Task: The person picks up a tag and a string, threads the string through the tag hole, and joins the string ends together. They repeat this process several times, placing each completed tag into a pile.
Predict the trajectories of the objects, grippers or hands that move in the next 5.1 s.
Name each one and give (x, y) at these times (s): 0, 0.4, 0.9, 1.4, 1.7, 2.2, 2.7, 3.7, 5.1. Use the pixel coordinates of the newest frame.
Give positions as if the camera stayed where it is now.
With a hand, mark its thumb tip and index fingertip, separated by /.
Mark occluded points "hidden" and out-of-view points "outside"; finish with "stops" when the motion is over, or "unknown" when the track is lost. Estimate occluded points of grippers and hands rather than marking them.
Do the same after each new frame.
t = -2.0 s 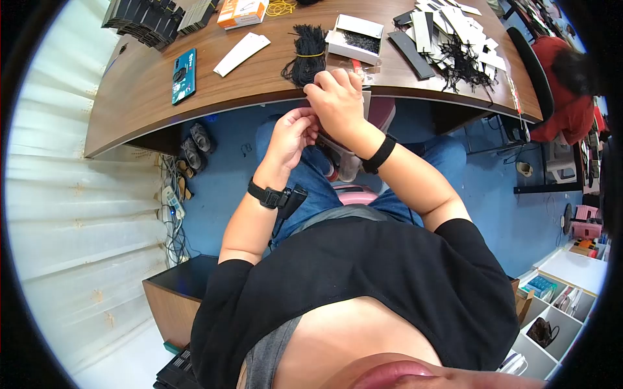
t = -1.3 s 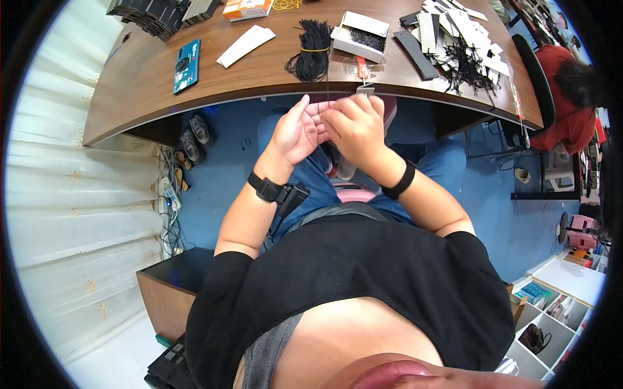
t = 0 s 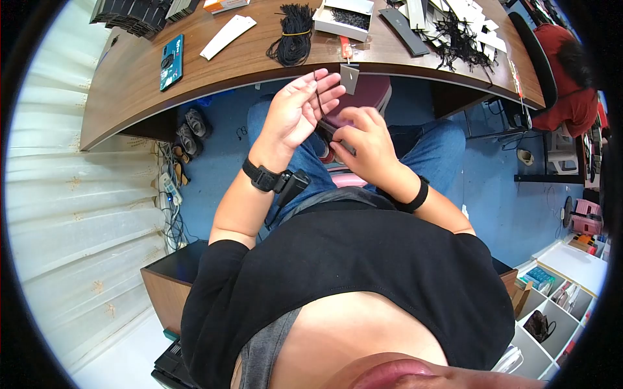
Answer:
black string: (320, 103) (320, 106) (315, 111) (354, 130) (339, 131) (324, 114) (328, 101) (324, 62) (321, 72)
left hand: (312, 81)/(325, 72) (310, 81)/(325, 73) (308, 82)/(321, 73) (338, 116)/(354, 148) (341, 106)/(358, 118) (324, 88)/(333, 96) (335, 96)/(336, 114) (321, 68)/(331, 83) (328, 77)/(337, 81)
right hand: (337, 143)/(340, 138) (328, 156)/(332, 150) (328, 151)/(327, 142) (357, 112)/(357, 99) (339, 147)/(346, 145) (333, 162)/(339, 156) (361, 100)/(358, 94) (357, 21)/(357, 19) (353, 56)/(355, 51)

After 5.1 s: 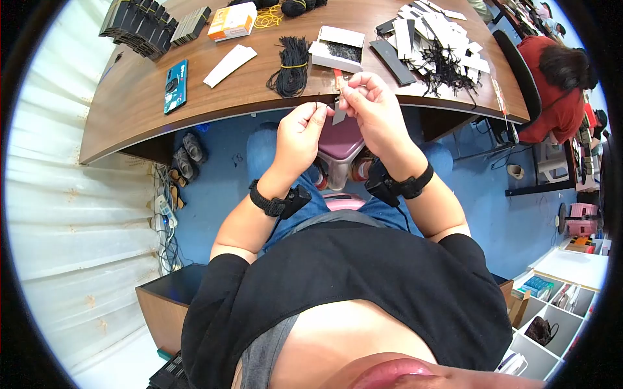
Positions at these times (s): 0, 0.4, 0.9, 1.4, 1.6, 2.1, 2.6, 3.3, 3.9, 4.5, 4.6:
black string: (317, 104) (325, 108) (324, 110) (328, 114) (330, 117) (328, 128) (330, 141) (336, 127) (339, 134) (335, 140) (336, 142)
small black safety pin: (339, 97) (334, 104) (333, 106) (331, 110) (330, 114) hidden hidden hidden hidden hidden hidden
left hand: (324, 109)/(332, 113) (331, 115)/(335, 117) (330, 115)/(334, 126) (331, 121)/(333, 134) (336, 128)/(336, 138) (330, 135)/(327, 154) (330, 149)/(314, 164) (323, 127)/(324, 135) (327, 125)/(333, 131) (343, 145)/(344, 141) (344, 147)/(345, 144)
right hand: (346, 89)/(348, 84) (341, 94)/(342, 89) (336, 109)/(335, 99) (337, 113)/(335, 113) (335, 116)/(333, 117) (346, 117)/(337, 106) (344, 146)/(332, 133) (364, 129)/(362, 126) (353, 144)/(355, 141) stops

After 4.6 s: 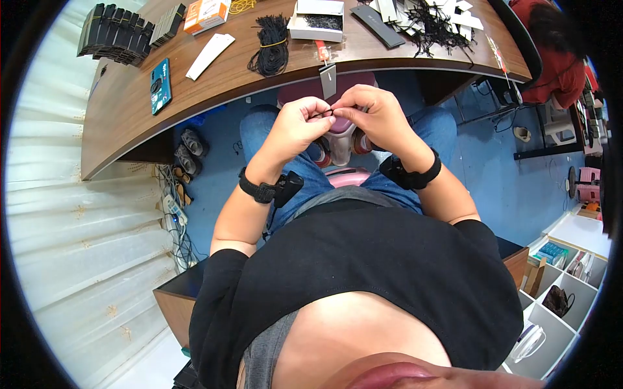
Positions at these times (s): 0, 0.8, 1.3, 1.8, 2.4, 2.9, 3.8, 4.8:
black string: (323, 114) (326, 115) (326, 119) (325, 113) (329, 104) (339, 109) (350, 119) (347, 121)
left hand: (333, 119)/(334, 115) (332, 116)/(331, 112) (337, 121)/(336, 115) (329, 115)/(327, 110) (325, 107)/(330, 103) (335, 112)/(337, 108) (347, 124)/(349, 118) (341, 124)/(348, 125)
right hand: (339, 113)/(339, 108) (340, 113)/(337, 114) (342, 112)/(349, 123) (337, 119)/(338, 116) (341, 110)/(342, 104) (348, 112)/(352, 109) (355, 118)/(353, 117) (357, 116)/(353, 118)

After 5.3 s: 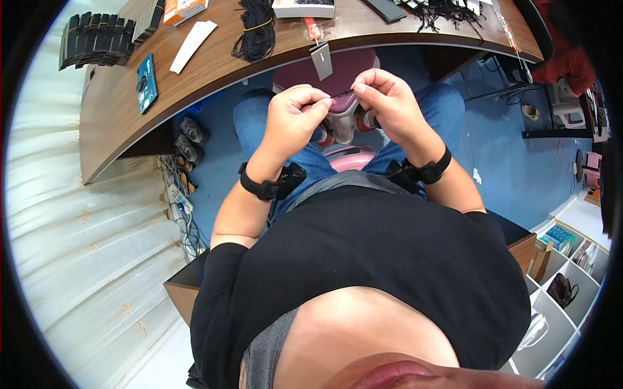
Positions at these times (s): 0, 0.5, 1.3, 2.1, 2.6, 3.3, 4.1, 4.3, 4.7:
grey paper tag: (322, 62) (322, 62) (322, 62) (322, 62) (323, 60) (318, 63) (325, 78) (322, 75) (329, 79)
black string: (341, 94) (332, 88) (332, 74) (327, 74) (327, 71) (318, 63) (324, 66) (327, 59) (331, 69)
left hand: (329, 103)/(330, 103) (329, 91)/(335, 93) (317, 76)/(317, 77) (321, 78)/(319, 77) (327, 71)/(331, 69) (324, 72)/(328, 70) (324, 82)/(329, 83) (313, 85)/(319, 87) (304, 90)/(310, 94)
right hand: (358, 88)/(355, 86) (345, 90)/(339, 67) (353, 78)/(353, 74) (335, 76)/(336, 72) (331, 83)/(334, 86) (329, 60)/(326, 52) (328, 66)/(331, 63) (335, 57)/(335, 58) (346, 68)/(324, 60)

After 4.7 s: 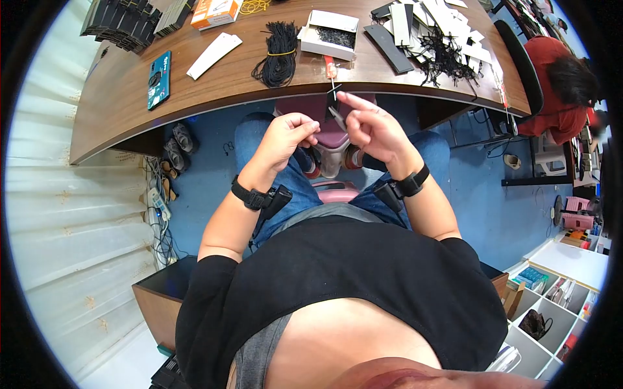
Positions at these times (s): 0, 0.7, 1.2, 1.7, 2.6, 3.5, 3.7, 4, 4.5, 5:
grey paper tag: (338, 118) (333, 135) (325, 149) (338, 107) (325, 112) (329, 101) (330, 99) stops
black string: (343, 109) (348, 113) (381, 100) hidden hidden hidden hidden hidden hidden hidden
black string: hidden hidden hidden hidden hidden hidden (287, 108) (298, 105) (308, 135) (324, 113)
left hand: (314, 124)/(318, 128) (331, 143)/(331, 112) (338, 139)/(343, 142) (311, 113)/(310, 90) (317, 133)/(310, 111) (296, 115)/(301, 114) (285, 116)/(295, 117) (278, 100)/(303, 102) (302, 103)/(317, 104) (325, 114)/(332, 127)
right hand: (356, 111)/(338, 100) (343, 118)/(336, 127) (393, 90)/(378, 91) (376, 105)/(381, 102) (333, 118)/(332, 104) (288, 99)/(287, 93) (285, 96)/(286, 92) (304, 141)/(304, 136) (321, 177)/(323, 175) (337, 114)/(334, 112)

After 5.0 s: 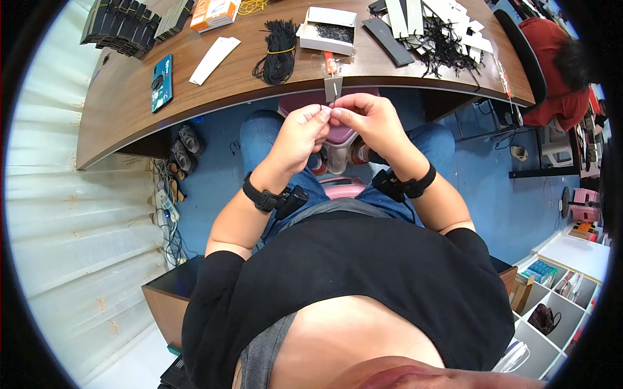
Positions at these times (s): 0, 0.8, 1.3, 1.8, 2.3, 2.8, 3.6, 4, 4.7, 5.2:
black string: (324, 108) (326, 110) (305, 101) (324, 113) (327, 118) (332, 124) (331, 137) (329, 135) (335, 134) (330, 125)
left hand: (326, 109)/(333, 122) (323, 112)/(331, 118) (313, 103)/(322, 111) (325, 118)/(331, 121) (330, 124)/(336, 132) (338, 130)/(338, 145) (330, 140)/(322, 155) (326, 137)/(316, 151) (331, 142)/(330, 155) (313, 114)/(319, 122)
right hand: (337, 108)/(335, 107) (339, 36)/(340, 34) (341, 32)/(339, 30) (342, 103)/(339, 102) (339, 120)/(337, 119) (340, 121)/(337, 122) (337, 134)/(335, 129) (347, 137)/(336, 116) (349, 136)/(345, 131) (348, 138)/(350, 135)

